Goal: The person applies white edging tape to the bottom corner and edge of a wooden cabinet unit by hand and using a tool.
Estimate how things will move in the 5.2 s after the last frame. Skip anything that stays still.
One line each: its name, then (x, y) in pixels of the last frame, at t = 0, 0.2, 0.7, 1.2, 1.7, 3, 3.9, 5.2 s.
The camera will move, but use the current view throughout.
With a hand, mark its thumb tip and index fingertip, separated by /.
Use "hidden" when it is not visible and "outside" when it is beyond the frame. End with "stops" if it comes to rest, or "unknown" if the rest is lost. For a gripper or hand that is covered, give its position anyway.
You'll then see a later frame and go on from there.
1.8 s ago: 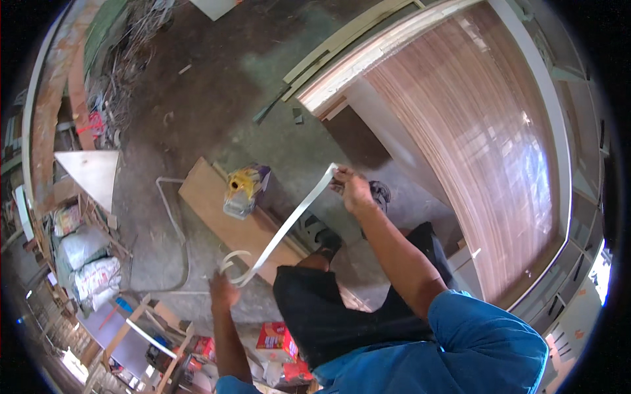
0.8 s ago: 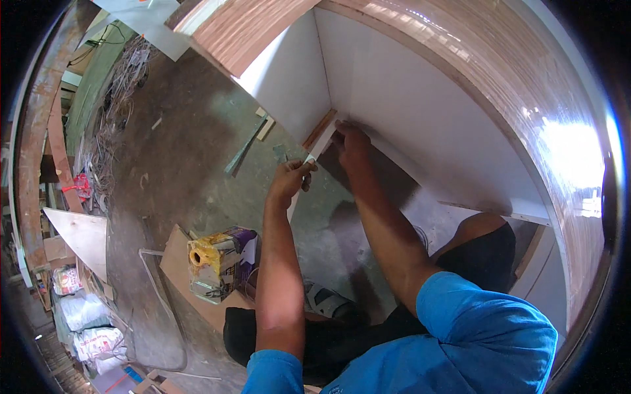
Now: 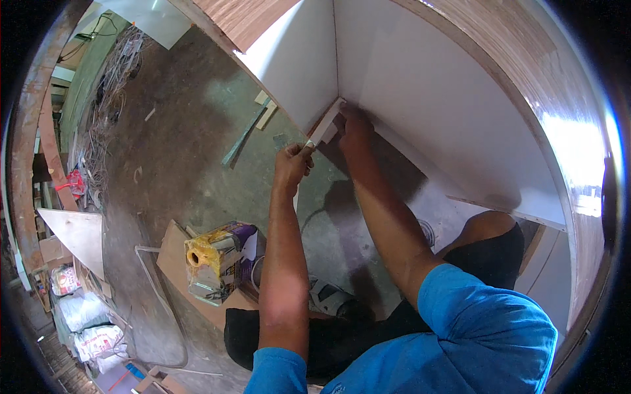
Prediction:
right hand: (343, 106)/(346, 102) (346, 103)/(350, 100) (343, 102)/(347, 103) (346, 104)/(350, 104) (348, 100)/(352, 100) (342, 116)/(344, 109) (344, 119)/(346, 104) (331, 135)/(338, 115)

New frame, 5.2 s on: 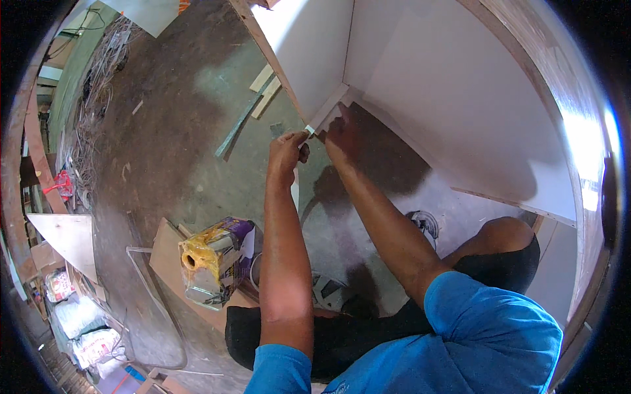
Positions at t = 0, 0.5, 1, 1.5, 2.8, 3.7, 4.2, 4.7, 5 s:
white edging tape strip: (312, 128) (309, 129) (307, 130) (310, 132) (308, 132) (300, 138) (312, 133) (308, 132) (305, 137)
right hand: (330, 125)/(337, 104) (332, 136)/(328, 103) (340, 125)/(333, 97) (342, 120)/(341, 89) (313, 122)/(318, 130) (333, 92)/(331, 108) (342, 85)/(337, 97) (316, 119)/(319, 130) (309, 129)/(319, 134)

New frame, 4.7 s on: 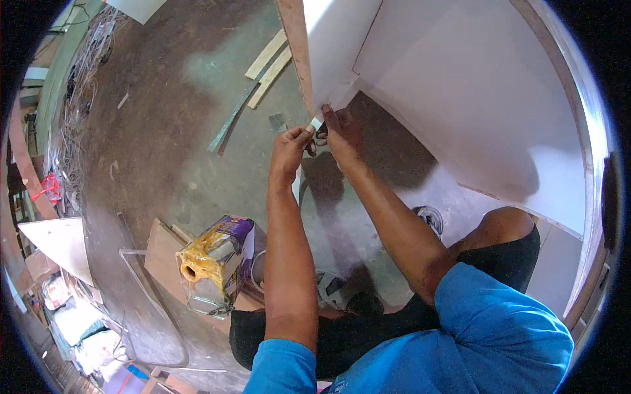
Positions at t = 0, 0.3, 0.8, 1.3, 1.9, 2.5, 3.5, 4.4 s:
white edging tape strip: (315, 123) (311, 128) (310, 130) (328, 118) (314, 122) (322, 109) (323, 116) (320, 117)
left hand: (312, 128)/(317, 137) (314, 126)/(321, 134) (314, 126)/(320, 134) (320, 121)/(324, 130) (316, 123)/(303, 126) (320, 117)/(315, 112) (318, 117)/(315, 106) (321, 126)/(317, 103)
right hand: (324, 110)/(327, 122) (316, 120)/(327, 126) (311, 122)/(326, 129) (340, 101)/(342, 108) (334, 93)/(337, 102) (344, 79)/(345, 88) (320, 110)/(326, 110) (326, 105)/(327, 113)

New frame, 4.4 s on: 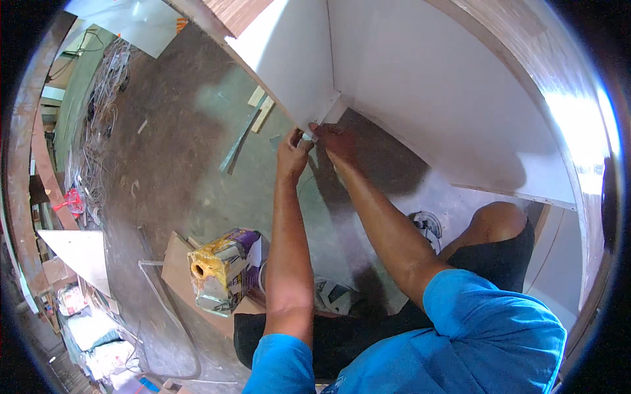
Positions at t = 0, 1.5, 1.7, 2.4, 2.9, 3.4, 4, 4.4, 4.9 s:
white edging tape strip: (309, 136) (304, 126) (325, 118) (308, 129) (312, 131) (312, 133) (300, 215) stops
left hand: (309, 144)/(306, 124) (301, 130)/(292, 132) (317, 127)/(309, 129) (306, 133)/(301, 128) (310, 132)/(307, 126) (309, 137)/(302, 129) (278, 250)/(269, 254) (314, 358)/(301, 366) unknown
right hand: (312, 125)/(315, 132) (320, 102)/(322, 110) (336, 98)/(345, 103) (323, 104)/(327, 109) (319, 124)/(322, 128) (318, 127)/(316, 126) (372, 245)/(379, 243) (566, 258)/(550, 272) unknown

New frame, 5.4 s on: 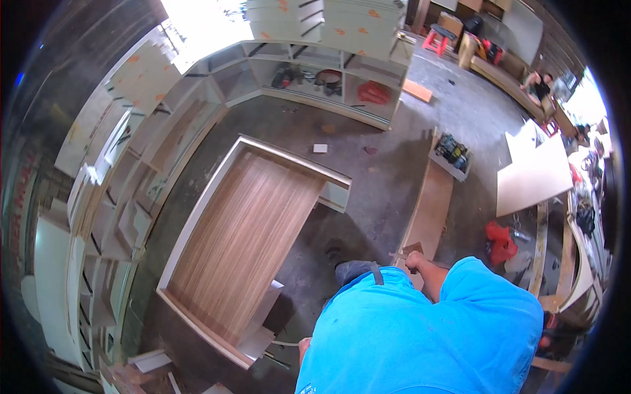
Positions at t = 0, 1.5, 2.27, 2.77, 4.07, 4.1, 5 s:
orange and black snips: hidden hidden (335, 86) (336, 98) (352, 160) (358, 169) (320, 310)
left hand: (314, 334)/(314, 337) (328, 166)/(329, 172) (370, 145)/(375, 146) (366, 141)/(370, 143) (439, 203)/(442, 204) (443, 205)/(445, 206) (386, 325)/(391, 322)
right hand: (410, 264)/(412, 266) (404, 129)/(407, 131) (336, 89)/(338, 92) (336, 89)/(336, 90) (346, 152)/(347, 158) (350, 162)/(352, 168) (318, 309)/(320, 305)

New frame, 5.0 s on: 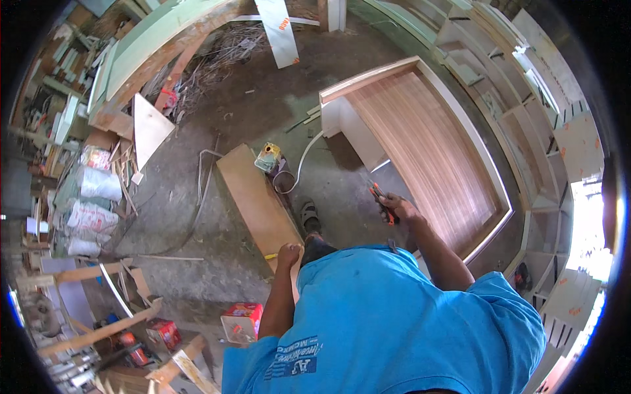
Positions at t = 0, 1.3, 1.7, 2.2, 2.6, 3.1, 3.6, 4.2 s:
white edging tape strip: (302, 161) (323, 138) (328, 138) (330, 136) (330, 136) (330, 136) (307, 168) (307, 167)
orange and black snips: (382, 200) (337, 151) (335, 145) (337, 143) stops
left hand: (300, 244)/(298, 250) (322, 137)/(319, 138) (329, 135)/(327, 137) stops
right hand: (383, 200)/(382, 203) (336, 152)/(336, 157) (335, 146)/(335, 149) (336, 142)/(338, 146) (335, 140)/(337, 144) stops

